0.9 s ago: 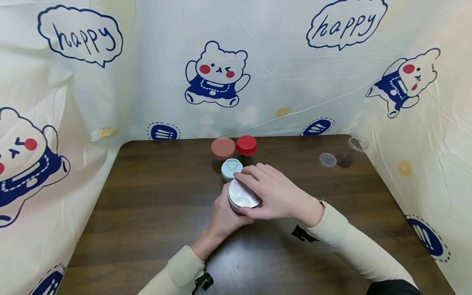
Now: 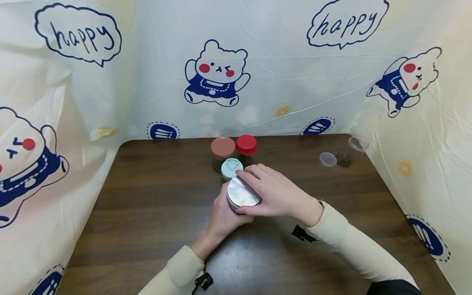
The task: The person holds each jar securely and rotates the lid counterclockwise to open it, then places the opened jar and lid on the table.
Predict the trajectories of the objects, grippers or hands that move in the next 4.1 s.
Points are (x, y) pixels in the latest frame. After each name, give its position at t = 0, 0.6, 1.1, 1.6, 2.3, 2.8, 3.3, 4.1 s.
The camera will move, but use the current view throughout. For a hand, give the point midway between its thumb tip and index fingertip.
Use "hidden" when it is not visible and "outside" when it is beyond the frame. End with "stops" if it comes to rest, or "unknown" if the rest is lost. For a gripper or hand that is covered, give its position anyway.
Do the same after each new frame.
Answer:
wide clear jar of brown pellets: (235, 207) (238, 210) (240, 211) (242, 214) (237, 209) (239, 211) (238, 209) (245, 197)
silver metal lid: (244, 192) (248, 194) (247, 195) (248, 200) (246, 194) (247, 195) (248, 193) (283, 162)
right hand: (230, 192) (233, 195) (234, 195) (234, 200) (233, 195) (233, 194) (233, 194) (271, 161)

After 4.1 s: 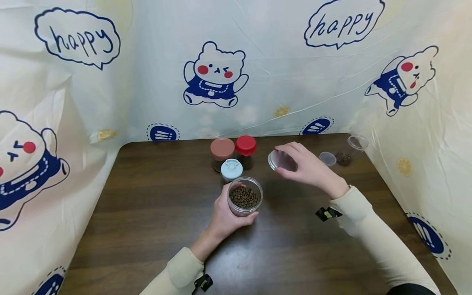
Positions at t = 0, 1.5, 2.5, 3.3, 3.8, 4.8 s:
wide clear jar of brown pellets: (244, 197) (244, 200) (241, 199) (241, 204) (244, 205) (250, 209)
silver metal lid: (281, 161) (305, 159) (310, 160) stops
left hand: (243, 199) (241, 200) (240, 200) (240, 205) (242, 207) (248, 210)
right hand: (270, 160) (297, 156) (308, 152) (282, 174) (262, 196) (250, 207)

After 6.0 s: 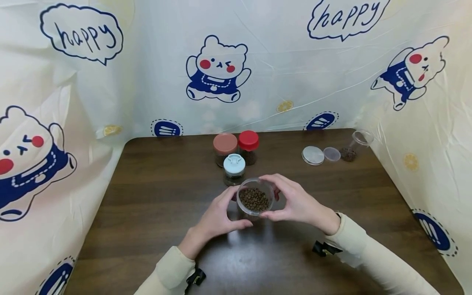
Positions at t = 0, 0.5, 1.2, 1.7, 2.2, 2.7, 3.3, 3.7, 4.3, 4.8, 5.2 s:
wide clear jar of brown pellets: (254, 198) (277, 170) (291, 156) (292, 154) (294, 153) (296, 150) stops
left hand: (243, 205) (226, 192) (219, 188) (219, 188) (219, 189) (220, 190) (221, 192) (220, 192) (220, 193) stops
right hand: (254, 197) (276, 170) (289, 153) (290, 151) (293, 150) (297, 147) (284, 162) (268, 162) (248, 138) (241, 140) (242, 140)

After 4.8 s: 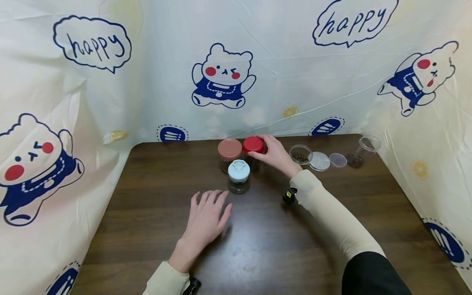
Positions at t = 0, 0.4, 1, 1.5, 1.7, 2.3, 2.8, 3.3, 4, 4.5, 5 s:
clear jar with bright red lid: (254, 152) (254, 153) (265, 158) (272, 167) (275, 171) (272, 187) (268, 192) (266, 195) (260, 195) (251, 195) (253, 194)
left hand: (223, 199) (221, 200) (223, 201) (223, 199) (224, 200) (226, 203) (231, 198) (258, 201) (253, 201) (250, 198) (249, 198)
right hand: (246, 145) (247, 145) (257, 149) (267, 157) (271, 162) (269, 179) (264, 184) (260, 188) (259, 183) (253, 185) (241, 190)

